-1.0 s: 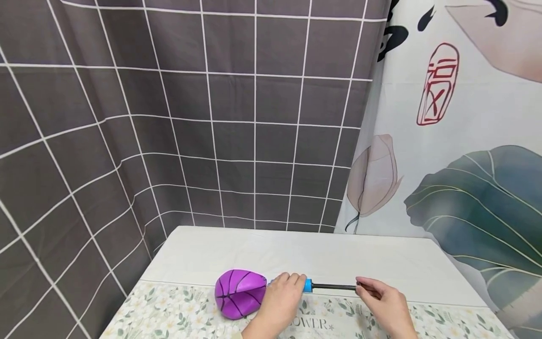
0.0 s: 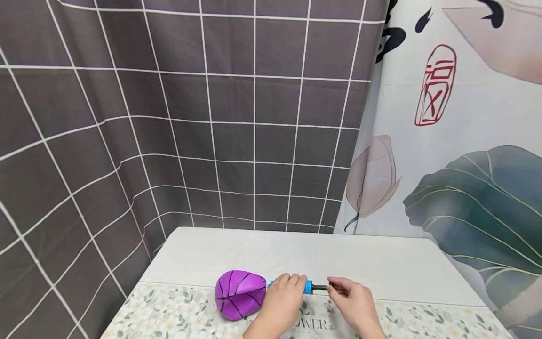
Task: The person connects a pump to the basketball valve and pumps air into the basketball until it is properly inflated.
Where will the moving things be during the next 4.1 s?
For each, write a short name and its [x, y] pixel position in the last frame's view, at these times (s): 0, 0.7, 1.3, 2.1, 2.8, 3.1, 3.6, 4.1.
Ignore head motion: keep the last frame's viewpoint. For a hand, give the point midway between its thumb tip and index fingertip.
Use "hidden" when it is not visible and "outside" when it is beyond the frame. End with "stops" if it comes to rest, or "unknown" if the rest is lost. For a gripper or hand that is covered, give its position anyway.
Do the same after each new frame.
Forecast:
right hand: [333, 285] [358, 285] [323, 287] [357, 285] [340, 286] [322, 286] [336, 288] [360, 289]

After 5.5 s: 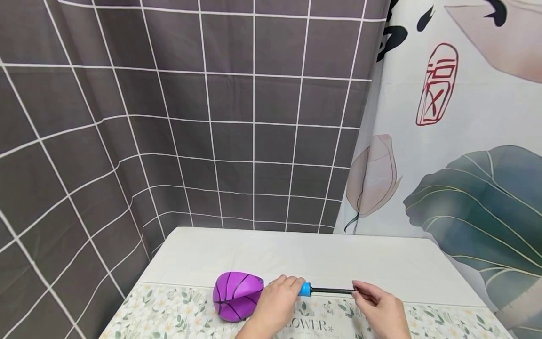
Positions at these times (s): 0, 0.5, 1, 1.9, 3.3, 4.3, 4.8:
right hand: [358, 290] [353, 292] [321, 290] [359, 291] [359, 290] [323, 288] [357, 290]

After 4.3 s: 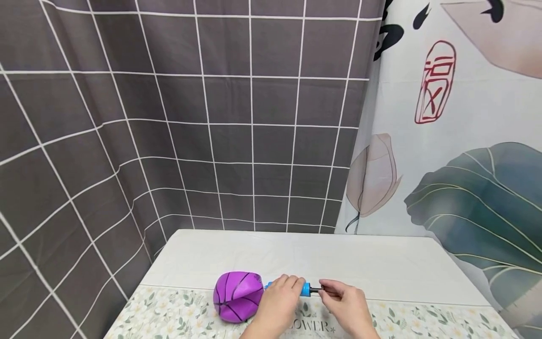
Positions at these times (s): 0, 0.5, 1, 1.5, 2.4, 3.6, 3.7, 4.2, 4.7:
right hand: [324, 289] [359, 290] [343, 290] [322, 291] [350, 293] [358, 294] [358, 294] [335, 292] [328, 293]

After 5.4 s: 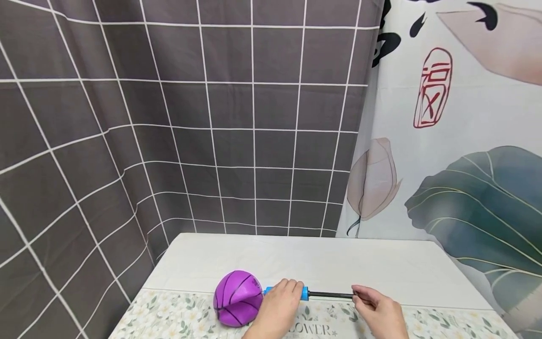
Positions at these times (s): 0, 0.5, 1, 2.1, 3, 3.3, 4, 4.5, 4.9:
right hand: [357, 296] [327, 296] [335, 295] [326, 296] [359, 298] [351, 295] [325, 300] [358, 301] [351, 298]

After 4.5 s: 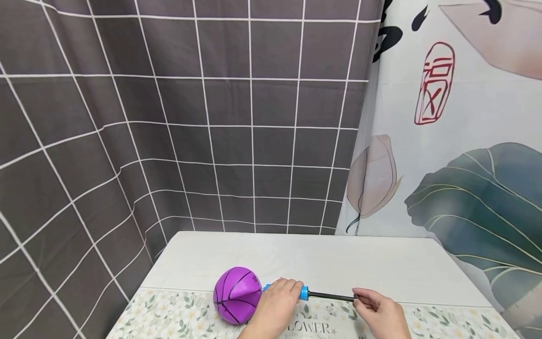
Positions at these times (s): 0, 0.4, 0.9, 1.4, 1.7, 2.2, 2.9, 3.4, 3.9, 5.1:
blue hand pump with black plunger: [305, 293] [303, 291] [296, 292] [304, 293] [306, 293] [296, 292] [303, 292] [302, 291] [293, 292] [298, 291]
right hand: [357, 299] [350, 297] [321, 294] [349, 297] [358, 298] [327, 294] [353, 299] [346, 294] [318, 294] [332, 293]

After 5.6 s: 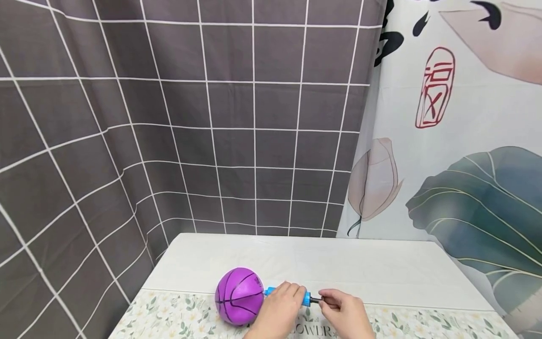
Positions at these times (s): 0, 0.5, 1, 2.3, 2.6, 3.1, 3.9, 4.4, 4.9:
right hand: [323, 300] [354, 303] [343, 299] [353, 300] [341, 296] [323, 299] [350, 300] [320, 297] [346, 302]

